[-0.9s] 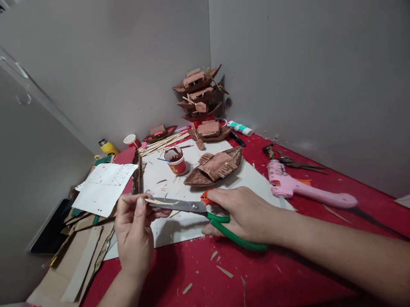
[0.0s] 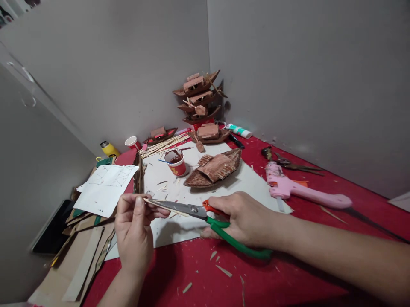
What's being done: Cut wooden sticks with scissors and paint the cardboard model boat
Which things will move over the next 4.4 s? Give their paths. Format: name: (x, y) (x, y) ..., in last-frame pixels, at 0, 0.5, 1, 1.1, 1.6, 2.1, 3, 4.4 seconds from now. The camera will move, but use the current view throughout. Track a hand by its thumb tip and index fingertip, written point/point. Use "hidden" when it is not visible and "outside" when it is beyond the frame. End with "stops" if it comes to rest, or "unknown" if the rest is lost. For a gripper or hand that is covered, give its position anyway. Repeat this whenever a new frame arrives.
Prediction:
scissors with orange and green handles: (205, 214) (204, 213) (204, 211) (205, 211) (203, 207) (193, 240) (198, 248) (198, 248)
thin wooden stick: (164, 207) (168, 208) (170, 204) (170, 204) (150, 196) (154, 212) (202, 222) (213, 208)
left hand: (142, 197)/(143, 200) (143, 198)/(150, 200) (159, 199)/(152, 192) (159, 198)/(152, 192) (145, 192)/(143, 193) (152, 190)/(154, 198) (198, 227)/(198, 238) (172, 202)/(170, 205)
right hand: (203, 233)/(220, 222) (203, 232)/(218, 220) (203, 226)/(219, 218) (203, 226)/(219, 218) (207, 216)/(216, 211) (210, 246)/(205, 237) (203, 216)/(214, 225) (211, 208)/(216, 214)

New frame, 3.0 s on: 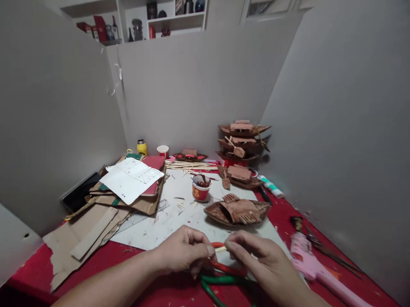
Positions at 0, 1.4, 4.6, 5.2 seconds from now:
thin wooden stick: (219, 249) (230, 243) (221, 246) (221, 246)
pink glue gun: (315, 269) (315, 269) (381, 266) (323, 259)
left hand: (222, 250)/(214, 261) (194, 217)/(190, 218) (198, 231)/(193, 226) (207, 217)/(216, 209)
right hand: (226, 244)/(231, 259) (229, 241)/(232, 250) (388, 301)/(364, 256) (358, 293)/(330, 259)

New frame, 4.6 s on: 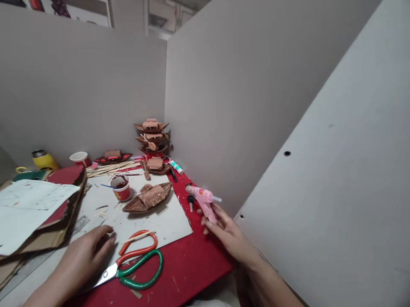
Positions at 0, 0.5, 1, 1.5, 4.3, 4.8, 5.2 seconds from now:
cardboard model boat: (149, 200) (147, 201) (147, 199) (148, 200) (53, 242) (58, 246) (61, 249)
pink glue gun: (205, 203) (195, 210) (191, 207) (194, 213) stops
blue paintbrush: (108, 186) (108, 186) (108, 186) (108, 186) hidden (112, 190) (128, 175)
left hand: (114, 239)/(113, 235) (123, 220)/(132, 208) (132, 216)/(138, 213) (128, 216)/(135, 213) (50, 220)/(70, 221) (58, 219)/(75, 221) unknown
right hand: (206, 220)/(202, 200) (206, 221)/(197, 208) (188, 214)/(183, 201) (175, 186)/(179, 172) (123, 199)/(115, 177) (114, 189)/(118, 195) (129, 170)/(134, 172)

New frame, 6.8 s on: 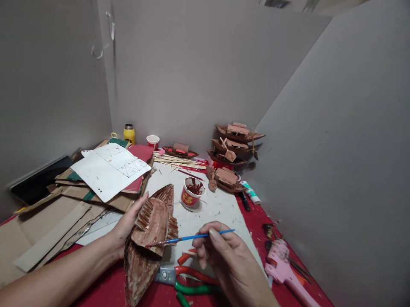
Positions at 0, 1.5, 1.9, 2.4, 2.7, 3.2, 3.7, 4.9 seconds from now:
cardboard model boat: (150, 236) (149, 214) (169, 215) (166, 212) (168, 218) (195, 221) (174, 201) (173, 193)
blue paintbrush: (191, 238) (226, 248) (243, 264) (258, 243) (240, 237) (276, 225) (294, 221) (274, 241)
left hand: (152, 196)/(168, 208) (139, 190)/(155, 195) (151, 191)/(168, 189) (126, 194)/(140, 178) (122, 201)/(135, 180) (155, 204)/(151, 179) (148, 200)/(148, 183) (149, 195)/(152, 187)
right hand: (209, 231)/(201, 234) (207, 280)/(220, 268) (214, 294)/(238, 282) (213, 270)/(243, 236) (212, 262)/(226, 224) (259, 244)/(261, 214) (283, 231)/(275, 212) (281, 251)/(273, 239)

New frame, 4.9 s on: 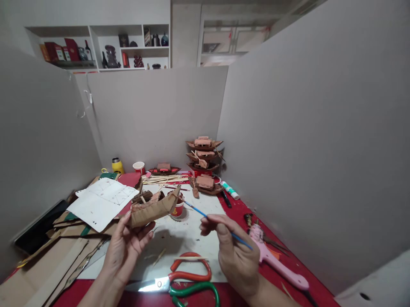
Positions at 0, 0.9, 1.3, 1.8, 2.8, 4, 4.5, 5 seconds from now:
cardboard model boat: (154, 208) (158, 212) (157, 214) (143, 200) (134, 199) (153, 209) stops
blue paintbrush: (211, 220) (215, 223) (217, 224) (219, 206) (191, 187) (212, 205) (202, 214) (199, 216)
left hand: (134, 214)/(137, 207) (140, 214)/(143, 206) (140, 216)/(142, 207) (125, 207)/(129, 201) (117, 206)/(121, 204) (137, 211)/(143, 208) stops
right hand: (218, 226)/(209, 218) (221, 226)/(217, 223) (220, 226)/(216, 223) (220, 205)/(216, 205) (182, 187)/(183, 184) (222, 205)/(216, 205) (215, 210)/(208, 211) (214, 212)/(206, 212)

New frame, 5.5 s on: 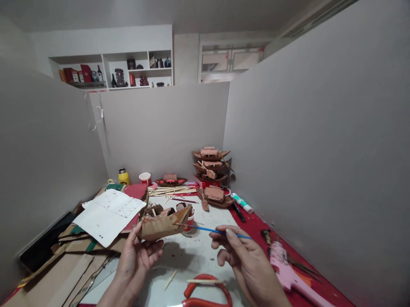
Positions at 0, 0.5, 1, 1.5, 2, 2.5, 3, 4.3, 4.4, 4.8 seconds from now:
blue paintbrush: (213, 230) (218, 229) (229, 222) (218, 229) (218, 233) (223, 261) (226, 268) (223, 254) (218, 255) (224, 244)
right hand: (227, 229)/(217, 228) (229, 232)/(220, 229) (236, 223)/(230, 220) (230, 229)/(221, 226) (227, 234)/(217, 232) (231, 270)/(228, 260) (238, 281)/(236, 271) (231, 265)/(224, 251) (227, 268)/(219, 254) (230, 258)/(222, 244)

